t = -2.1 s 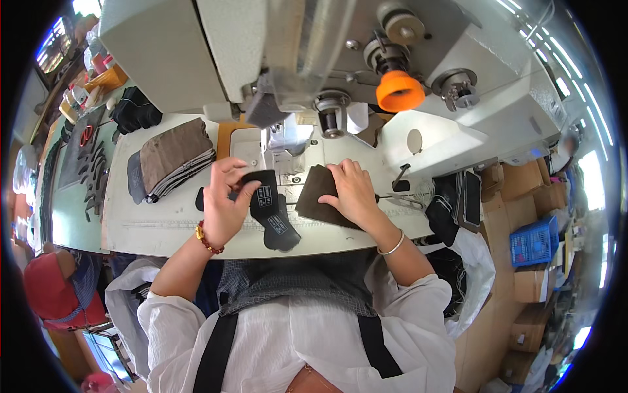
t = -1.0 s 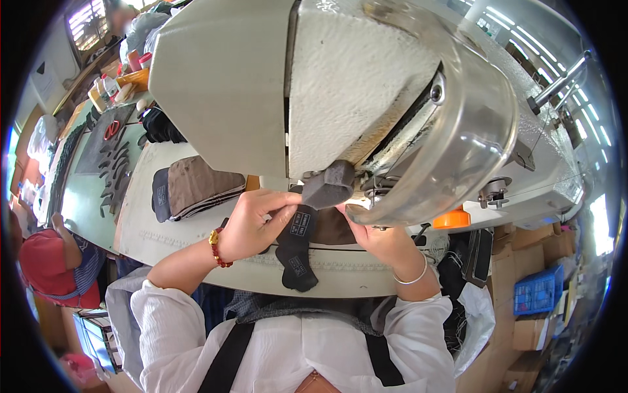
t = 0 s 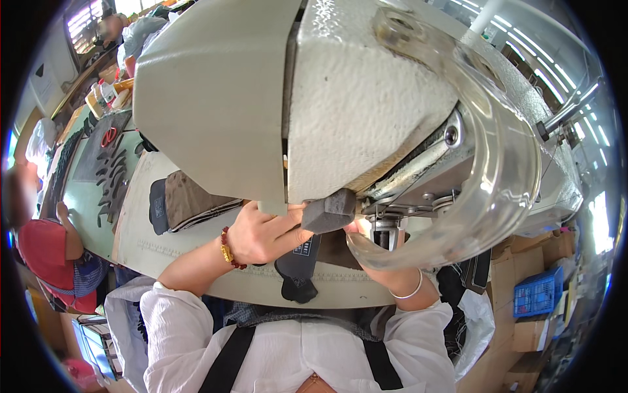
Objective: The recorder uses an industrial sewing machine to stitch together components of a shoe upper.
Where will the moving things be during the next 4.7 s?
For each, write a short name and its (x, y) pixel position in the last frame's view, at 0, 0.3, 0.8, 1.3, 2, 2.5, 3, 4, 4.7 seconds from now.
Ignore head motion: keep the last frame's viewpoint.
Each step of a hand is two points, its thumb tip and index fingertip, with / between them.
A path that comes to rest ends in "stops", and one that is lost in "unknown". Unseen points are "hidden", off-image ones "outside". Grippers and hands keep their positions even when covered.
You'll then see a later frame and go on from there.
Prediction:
black printed tongue patch: (299, 253) (303, 255) (296, 261) (291, 255) (294, 253) (291, 255) (293, 253) (285, 226) (295, 249)
brown fabric shoe panel: (336, 251) (335, 250) (330, 256) (325, 254) (325, 254) (322, 255) (325, 253) (343, 236) (323, 253)
left hand: (297, 231)/(304, 226) (297, 229)/(308, 226) (295, 233)/(302, 232) (283, 226)/(294, 219) (285, 223)/(295, 223) (280, 220)/(294, 215) (286, 223)/(292, 221) (290, 223)/(301, 203) (289, 229)/(298, 227)
right hand: (363, 225)/(356, 209) (362, 241)/(360, 229) (341, 236)/(350, 231) (338, 230)/(348, 226) (340, 232)/(348, 224) (339, 230)/(347, 221) (341, 232)/(348, 220) (319, 267)/(316, 263) (340, 260)/(326, 248)

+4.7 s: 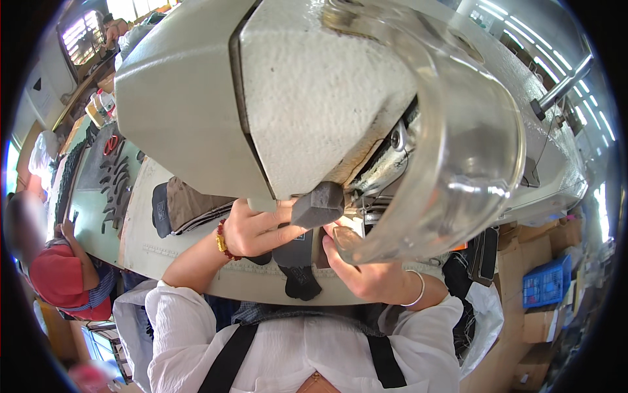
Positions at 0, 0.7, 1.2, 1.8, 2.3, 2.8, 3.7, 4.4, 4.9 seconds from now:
right hand: (341, 256)/(326, 244) (346, 257)/(334, 248) (332, 236)/(328, 230) (323, 246)/(327, 230) (325, 249)/(324, 229) (337, 219)/(324, 220) (325, 225)/(327, 217) (337, 227)/(338, 217) (345, 229)/(344, 220)

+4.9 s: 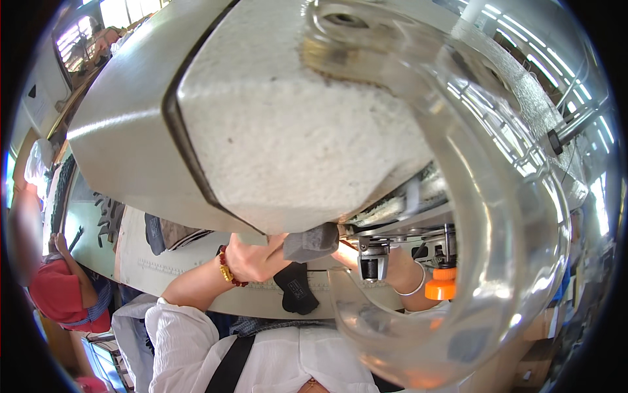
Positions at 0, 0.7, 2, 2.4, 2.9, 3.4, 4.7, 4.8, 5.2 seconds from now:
black printed tongue patch: hidden hidden hidden (160, 261) (163, 296) (169, 307) (268, 331) (281, 332) (295, 337)
brown fabric shoe panel: hidden hidden hidden (220, 253) (219, 299) (222, 309) (332, 303) (343, 302) (350, 301)
left hand: (285, 237)/(295, 229) (284, 233)/(287, 229) (236, 148)/(234, 137) (181, 261)/(185, 261) (191, 298)/(189, 303) (193, 313)/(192, 316) (273, 309)/(272, 308) (282, 306)/(280, 305) (303, 304)/(303, 299)
right hand: (341, 244)/(340, 235) (346, 246)/(344, 236) outside outside outside unknown

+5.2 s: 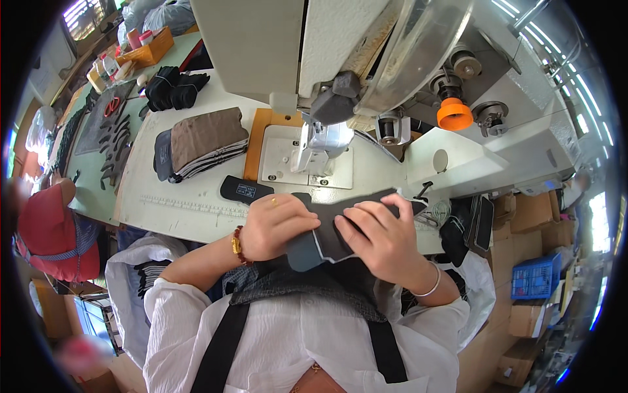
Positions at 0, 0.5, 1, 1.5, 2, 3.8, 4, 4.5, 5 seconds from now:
black printed tongue patch: (303, 242) (304, 212) (288, 213) (158, 141) (158, 148) stops
brown fabric shoe panel: (358, 218) (352, 217) (339, 217) (209, 127) (206, 134) (203, 130) stops
black printed tongue patch: (299, 222) (299, 222) (299, 222) (299, 222) (299, 222) (374, 258) (377, 261) (381, 263) (382, 268)
left hand: (307, 230)/(309, 223) (312, 215)/(312, 215) (302, 216)/(297, 214) (167, 133)/(170, 136) (164, 140)/(157, 134) (373, 249)/(368, 248) (377, 255)/(372, 253) stops
right hand: (350, 231)/(345, 221) (344, 199)/(344, 184) (324, 201)/(325, 185) (308, 220)/(298, 198) (337, 230)/(336, 215) (382, 258)/(388, 256) (385, 259)/(391, 258) (387, 258)/(394, 255) (394, 262)/(397, 265)

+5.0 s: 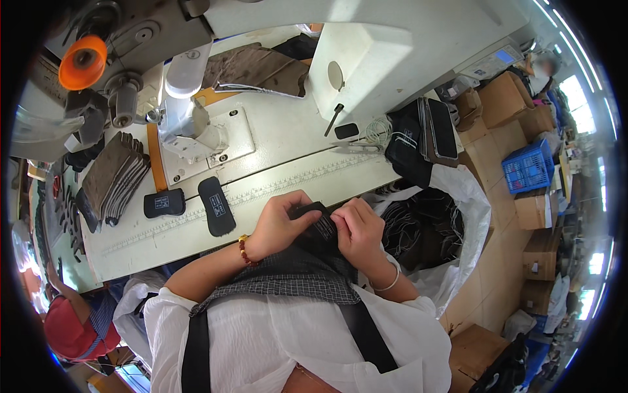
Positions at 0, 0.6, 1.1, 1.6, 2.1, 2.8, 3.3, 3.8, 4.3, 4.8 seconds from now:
black printed tongue patch: (321, 225) (312, 219) (311, 221) (306, 223) (291, 209) (262, 198) (265, 203) (247, 194) (229, 187) (251, 204)
left hand: (317, 214)/(311, 213) (305, 204)/(301, 205) (306, 209)/(301, 209) (304, 211)/(300, 209) (294, 206)/(291, 202) (272, 202)/(265, 193) (270, 197)/(272, 189) (246, 184)/(251, 180) (229, 178)/(232, 172) (253, 195)/(253, 184)
right hand: (337, 212)/(341, 214) (336, 223)/(339, 215) (332, 212)/(334, 208) (321, 219)/(324, 213) (307, 209)/(309, 204) (284, 196)/(283, 195) (298, 198)/(303, 193) (281, 200)/(291, 205) (341, 198)/(347, 211) (275, 209)/(285, 205)

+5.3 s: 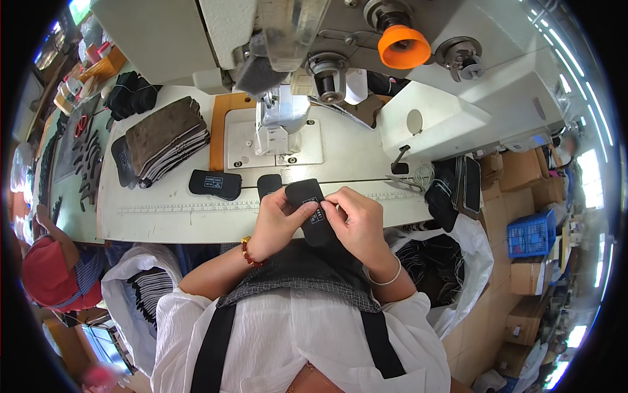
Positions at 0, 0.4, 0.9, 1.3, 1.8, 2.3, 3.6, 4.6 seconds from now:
black printed tongue patch: (313, 212) (297, 203) (294, 204) (302, 223) (282, 215) (276, 222) (389, 346) (412, 269)
left hand: (313, 205)/(314, 196) (301, 197)/(307, 201) (298, 199)/(304, 209) (305, 213)/(313, 204) (293, 209)/(290, 220) (282, 202)/(281, 226) outside/(364, 372) (427, 256)/(401, 264)
right hand: (325, 202)/(330, 204) (331, 198)/(335, 197) (319, 200)/(325, 200) (313, 192)/(316, 191) (309, 195)/(308, 189) (306, 192)/(306, 189) (421, 283)/(418, 284) (464, 272)/(470, 268)

